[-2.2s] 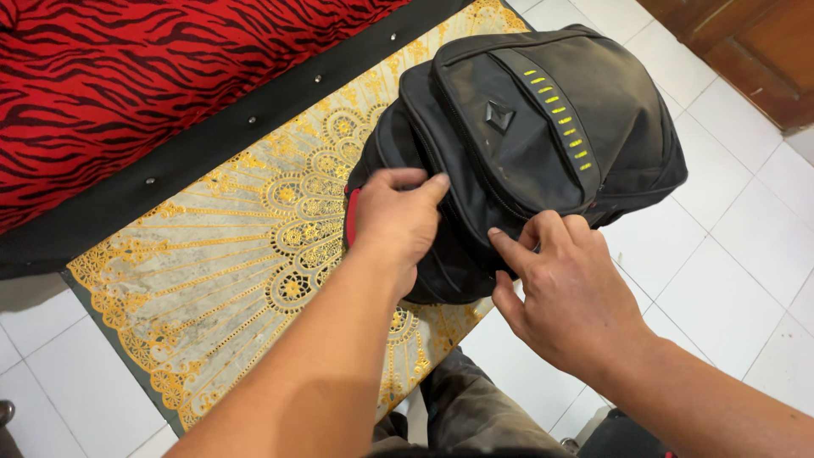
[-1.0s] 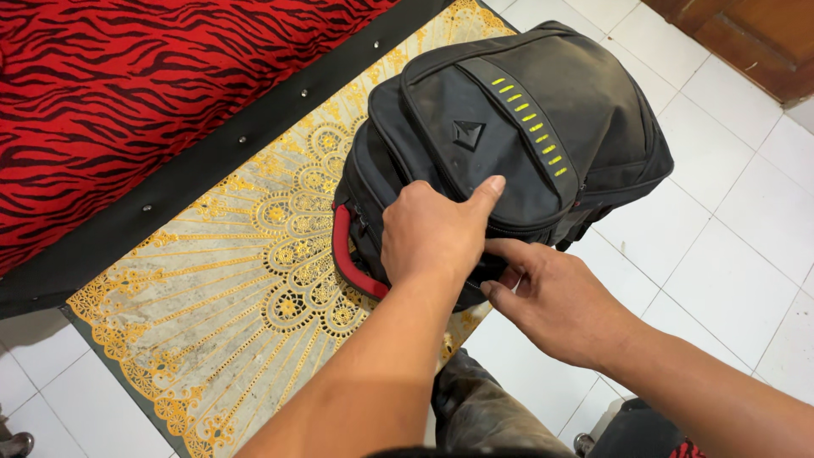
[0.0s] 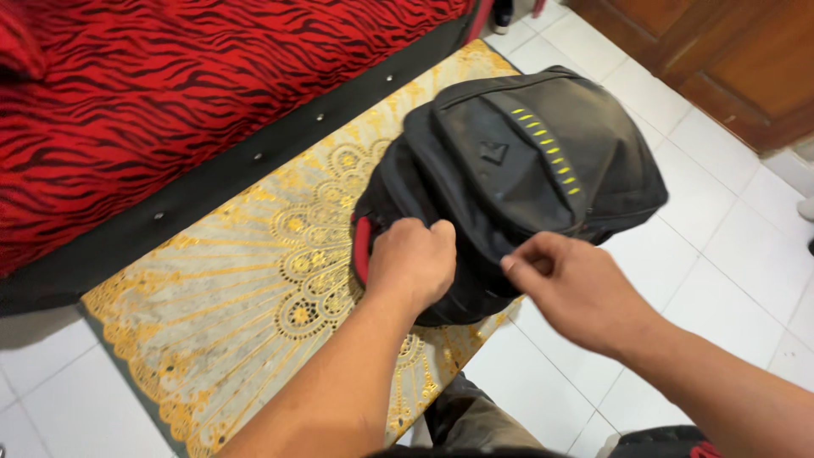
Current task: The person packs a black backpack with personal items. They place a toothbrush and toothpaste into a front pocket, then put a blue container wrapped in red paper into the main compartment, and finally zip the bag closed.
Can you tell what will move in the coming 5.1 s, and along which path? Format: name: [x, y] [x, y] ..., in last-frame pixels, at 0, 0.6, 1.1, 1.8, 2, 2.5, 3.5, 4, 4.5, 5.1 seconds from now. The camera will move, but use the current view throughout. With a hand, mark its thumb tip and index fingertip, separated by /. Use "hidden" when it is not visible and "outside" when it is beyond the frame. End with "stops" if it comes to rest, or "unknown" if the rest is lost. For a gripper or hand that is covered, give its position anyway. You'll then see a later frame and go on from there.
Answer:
black backpack with red handle: [509, 188] [478, 173] [495, 171] [497, 162] [502, 160] [504, 167] [504, 171] [509, 162] [522, 173] [517, 171]
left hand: [439, 219]/[427, 243] [401, 192]/[398, 212] [384, 147]/[386, 133] [375, 150]/[377, 153] [372, 186]/[378, 185] [419, 220]/[419, 221] [462, 266]/[451, 256] [459, 242]/[452, 263] [451, 231]/[440, 245] [505, 260]/[510, 292]
right hand: [500, 264]/[516, 265] [479, 189]/[511, 220] [436, 195]/[479, 212] [439, 193]/[482, 205] [445, 187]/[484, 201] [457, 178]/[491, 190] [480, 257]/[465, 289] [457, 267]/[447, 299] [486, 298]/[492, 314] [529, 295]/[538, 303]

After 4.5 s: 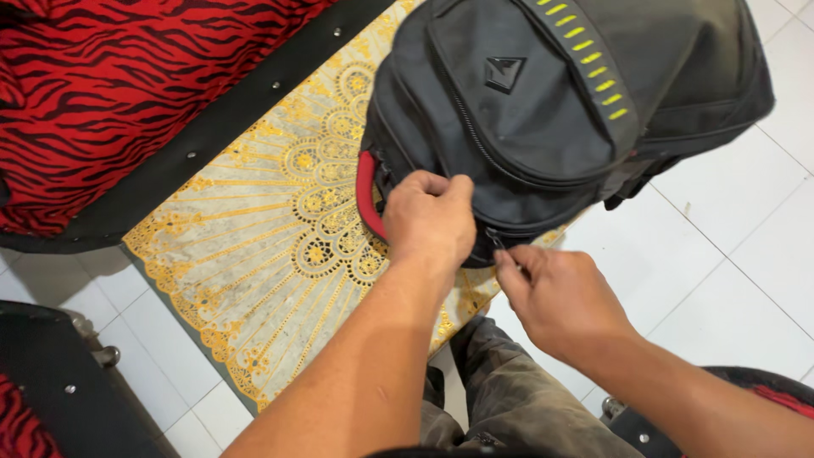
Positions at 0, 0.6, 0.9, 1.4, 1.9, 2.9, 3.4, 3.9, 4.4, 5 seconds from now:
black backpack with red handle: [560, 102] [554, 98] [556, 98] [553, 90] [554, 91] [538, 120] [562, 101] [566, 92] [581, 87] [578, 84]
left hand: [463, 179]/[452, 195] [529, 214]/[532, 250] [519, 218]/[525, 245] [517, 230]/[520, 255] [512, 236]/[511, 267] [499, 196]/[454, 181] [506, 133]/[453, 175] [462, 112]/[439, 165] [479, 104]/[443, 162] [557, 62]/[511, 20]
right hand: [501, 258]/[510, 274] [554, 256]/[566, 264] [589, 223]/[608, 236] [625, 185]/[641, 199] [601, 172]/[591, 206] [640, 192]/[563, 229] [629, 155]/[605, 201] [611, 116]/[588, 196] [641, 90]/[607, 173] [619, 106]/[596, 174]

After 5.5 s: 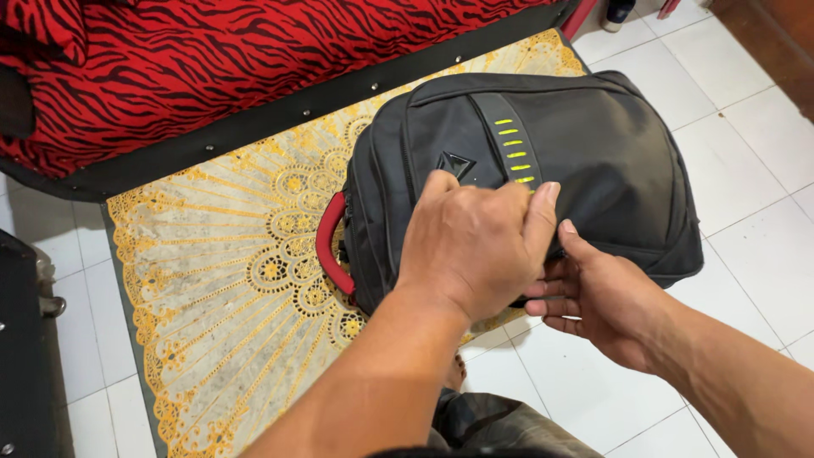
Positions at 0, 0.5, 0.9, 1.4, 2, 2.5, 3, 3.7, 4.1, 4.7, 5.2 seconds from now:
black backpack with red handle: [521, 188] [524, 187] [524, 182] [525, 192] [524, 187] [522, 192] [525, 187] [527, 178] [515, 186] [532, 179] [536, 174]
left hand: [537, 214]/[511, 239] [570, 167]/[504, 93] [487, 169]/[463, 156] [476, 174]/[435, 143] [489, 183]/[433, 107] [448, 176]/[371, 151] [424, 186]/[388, 204] [392, 218]/[386, 240] [388, 196]/[385, 230] [486, 162]/[466, 111] [492, 192]/[482, 121]
right hand: [566, 221]/[534, 272] [571, 223]/[535, 276] [570, 221]/[533, 273] [546, 221]/[555, 256] [504, 223]/[512, 196] [592, 197]/[644, 154] [682, 203]/[721, 242] [699, 169]/[710, 171] [675, 221]/[682, 219] [551, 182]/[567, 105] [519, 209]/[532, 121]

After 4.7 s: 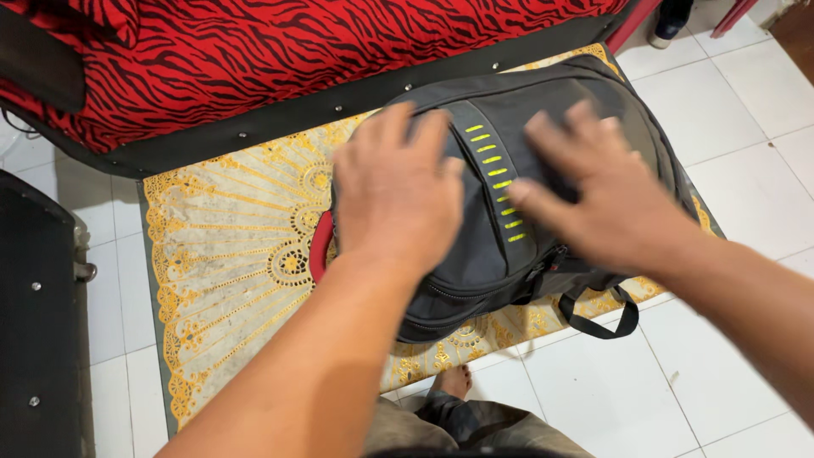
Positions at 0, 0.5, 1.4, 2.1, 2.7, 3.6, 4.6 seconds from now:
black backpack with red handle: [509, 193] [514, 189] [510, 184] [521, 192] [471, 191] [490, 202] [495, 198]
left hand: [451, 173]/[434, 119] [462, 203]/[459, 131] [371, 188]/[356, 149] [383, 230]/[368, 232] [395, 220]/[387, 249] [398, 216]/[378, 234] [380, 245]/[364, 254]
right hand: [524, 198]/[553, 119] [490, 222]/[517, 134] [518, 260]/[558, 127] [513, 265]/[572, 163] [457, 270]/[434, 298] [466, 272]/[450, 305] [518, 307]/[504, 308]

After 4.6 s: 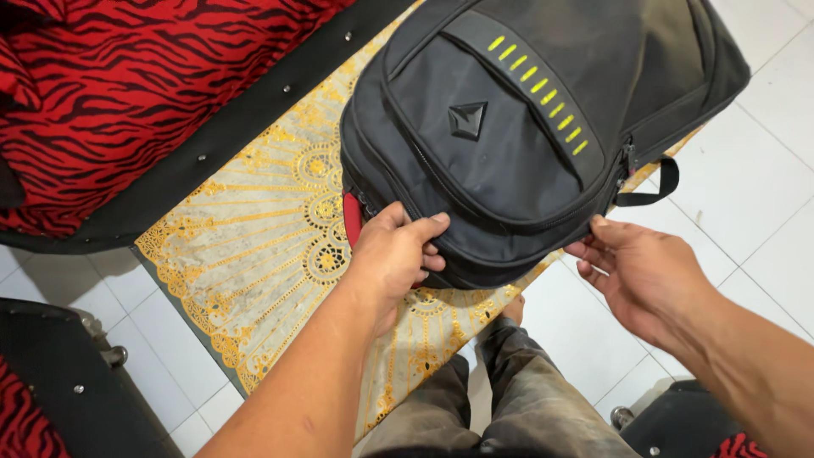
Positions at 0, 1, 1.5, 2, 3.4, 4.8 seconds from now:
black backpack with red handle: [537, 121] [536, 119] [516, 138] [515, 135] [517, 123] [524, 128]
left hand: [445, 220]/[431, 236] [387, 223]/[373, 221] [362, 211]/[368, 206] [395, 239]/[377, 229] [460, 249]/[453, 208] [391, 221]/[429, 250]
right hand: [600, 222]/[583, 228] [620, 216]/[598, 222] [477, 261]/[470, 275] [481, 263]/[469, 276] [579, 220]/[600, 196] [552, 242]/[543, 261]

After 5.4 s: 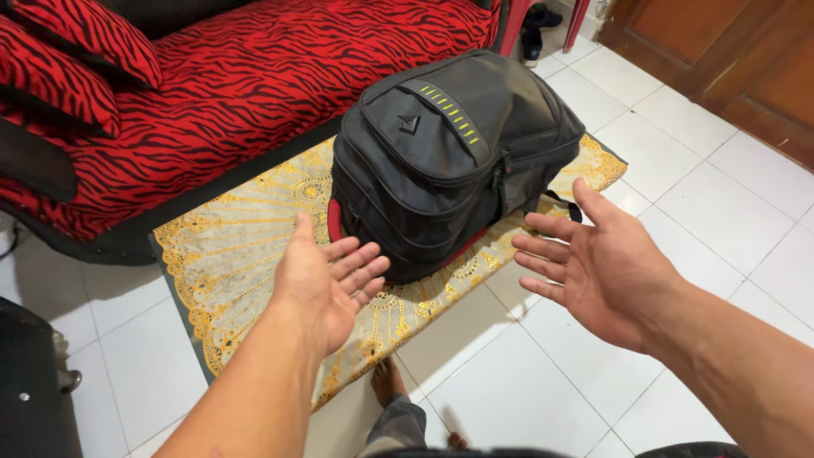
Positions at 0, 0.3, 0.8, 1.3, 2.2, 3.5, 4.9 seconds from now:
left hand: [302, 214]/[357, 239] [273, 226]/[341, 247] [255, 229]/[332, 248] [148, 311]/[240, 317] [171, 302]/[245, 323] [328, 267]/[370, 293] [495, 204]/[502, 227]
right hand: [582, 185]/[526, 224] [619, 188]/[545, 230] [607, 215]/[538, 256] [426, 274]/[398, 313] [438, 369]/[402, 389] [585, 302]/[537, 335] [537, 188]/[535, 205]

